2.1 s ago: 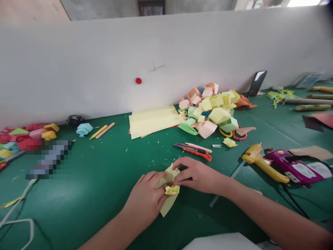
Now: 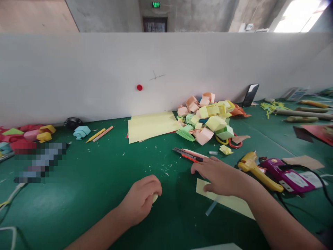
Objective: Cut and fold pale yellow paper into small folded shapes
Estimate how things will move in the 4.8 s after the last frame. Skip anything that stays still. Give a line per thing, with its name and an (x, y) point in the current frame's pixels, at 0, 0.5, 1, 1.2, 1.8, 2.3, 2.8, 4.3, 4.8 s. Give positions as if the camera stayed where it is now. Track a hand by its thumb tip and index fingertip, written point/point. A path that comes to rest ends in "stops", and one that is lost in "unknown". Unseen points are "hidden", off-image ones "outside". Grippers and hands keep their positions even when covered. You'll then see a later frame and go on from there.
long pale yellow paper strip: (227, 199) (182, 203) (152, 208) (149, 202) (154, 210) (166, 192) hidden (218, 112) hidden
orange utility knife: (189, 156) (189, 156) (189, 156) (189, 156) (189, 156) (189, 156) (189, 156) (189, 156) (206, 163)
pale pink-white pen: (196, 153) (196, 153) (196, 153) (196, 153) (196, 153) (196, 153) (196, 153) (196, 153) (206, 160)
left hand: (150, 188)/(158, 197) (160, 186)/(167, 188) unknown
right hand: (206, 189)/(196, 177) (180, 178)/(180, 181) (171, 192)/(166, 196) (162, 200)/(157, 198) (155, 222)/(157, 199) (172, 186)/(173, 190) (171, 213)/(161, 185) (212, 109)/(212, 107) (215, 140)/(212, 139)

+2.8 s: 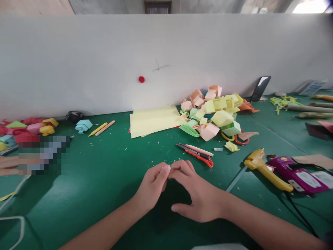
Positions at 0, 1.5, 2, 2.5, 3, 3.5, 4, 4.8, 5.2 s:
orange utility knife: (198, 156) (198, 156) (211, 159) (175, 150) (167, 157) (164, 159) (163, 160) (158, 167) (155, 171)
pale pink-white pen: (200, 150) (200, 150) (211, 156) (178, 154) (173, 164) (174, 160) (176, 162) (171, 157) (85, 153)
clear pen cap: (218, 149) (218, 149) (218, 149) (205, 148) (187, 150) (187, 153) (187, 152) (180, 151) (90, 148)
left hand: (172, 167)/(168, 183) (190, 180)/(194, 177) (210, 162)/(203, 156) (179, 174)/(180, 170) (166, 173)/(166, 165) (167, 167)/(163, 167) (169, 168)/(166, 168) (162, 165)/(157, 168) (85, 159)/(80, 164)
right hand: (175, 208)/(164, 181) (221, 101)/(221, 99) (221, 136)/(217, 134) (206, 151)/(206, 150) (184, 151)/(187, 151) (186, 154)/(186, 154) (187, 153)/(186, 153) (187, 152)/(184, 151) (155, 134)/(152, 130)

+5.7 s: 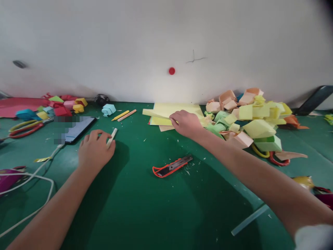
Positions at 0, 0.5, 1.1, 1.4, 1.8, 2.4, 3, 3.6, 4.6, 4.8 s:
orange utility knife: (171, 167) (171, 167) (171, 167) (163, 172) (170, 178) (280, 163) (217, 168) (221, 175) (236, 172) (236, 172)
large pale yellow paper sheet: (169, 116) (175, 170) (172, 153) (169, 129) (156, 129) (164, 158) (186, 175) (177, 165) (173, 161) (171, 159)
left hand: (113, 140)/(110, 137) (157, 169)/(159, 150) (148, 160)/(148, 155) (145, 151)/(145, 148) (144, 152)/(145, 146) (153, 174)/(158, 162) (153, 178)/(162, 172) (154, 166)/(154, 165) (171, 192)/(174, 184) (169, 188)/(174, 171)
right hand: (173, 120)/(172, 121) (207, 181)/(197, 179) (202, 183)/(194, 182) (178, 182)/(163, 167) (172, 185)/(162, 179) (247, 158)/(276, 157) (219, 166)/(207, 164) (228, 177)/(213, 171) (193, 218)/(178, 198) (182, 213)/(170, 198)

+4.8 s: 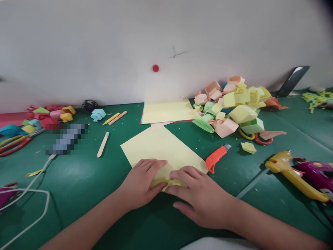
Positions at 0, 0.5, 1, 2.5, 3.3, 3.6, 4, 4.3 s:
large pale yellow paper sheet: (162, 154) (162, 150) stops
left hand: (164, 182)/(167, 166) (157, 179)/(162, 173) (158, 179)/(164, 171) (163, 182)/(172, 180) (161, 179)/(171, 175) (161, 182)/(170, 179) (161, 182)/(169, 180) (158, 184)/(163, 188)
right hand: (177, 203)/(165, 191) (180, 181)/(169, 174) (174, 200)/(162, 180) (190, 191)/(173, 178) (181, 190)/(169, 170) (184, 193)/(170, 174) stops

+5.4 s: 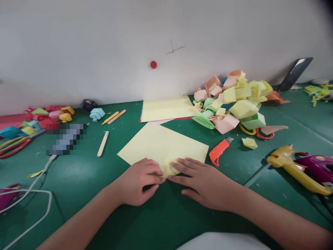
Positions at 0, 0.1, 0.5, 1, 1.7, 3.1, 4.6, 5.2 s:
orange utility knife: (220, 150) (220, 150) (220, 150) (220, 150) (220, 150) (216, 133) (200, 150) (205, 142)
large pale yellow paper sheet: (162, 147) (162, 147) (161, 148) (161, 148) (162, 148) (166, 165) (156, 157) (157, 156)
left hand: (158, 184)/(167, 184) (156, 183)/(164, 185) (152, 182)/(159, 187) (152, 182)/(159, 187) (159, 183)/(160, 184) (171, 208)/(182, 208) (185, 204)/(193, 171) (183, 197)/(192, 170)
right hand: (183, 191)/(169, 178) (184, 189)/(170, 178) (189, 177)/(180, 177) (203, 167)/(200, 172) (207, 167)/(208, 173) (223, 143)/(220, 133) (202, 153)/(199, 150) (207, 146)/(205, 142)

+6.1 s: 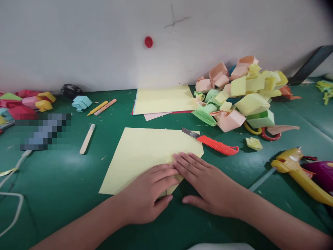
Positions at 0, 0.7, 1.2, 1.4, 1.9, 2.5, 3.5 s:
left hand: (169, 196)/(182, 184) (172, 188)/(180, 172) (173, 191)/(184, 183) (173, 191)/(183, 183) (173, 195)/(174, 200) (172, 195)/(183, 189) (175, 192)/(180, 191)
right hand: (183, 200)/(173, 165) (183, 192)/(176, 163) unknown

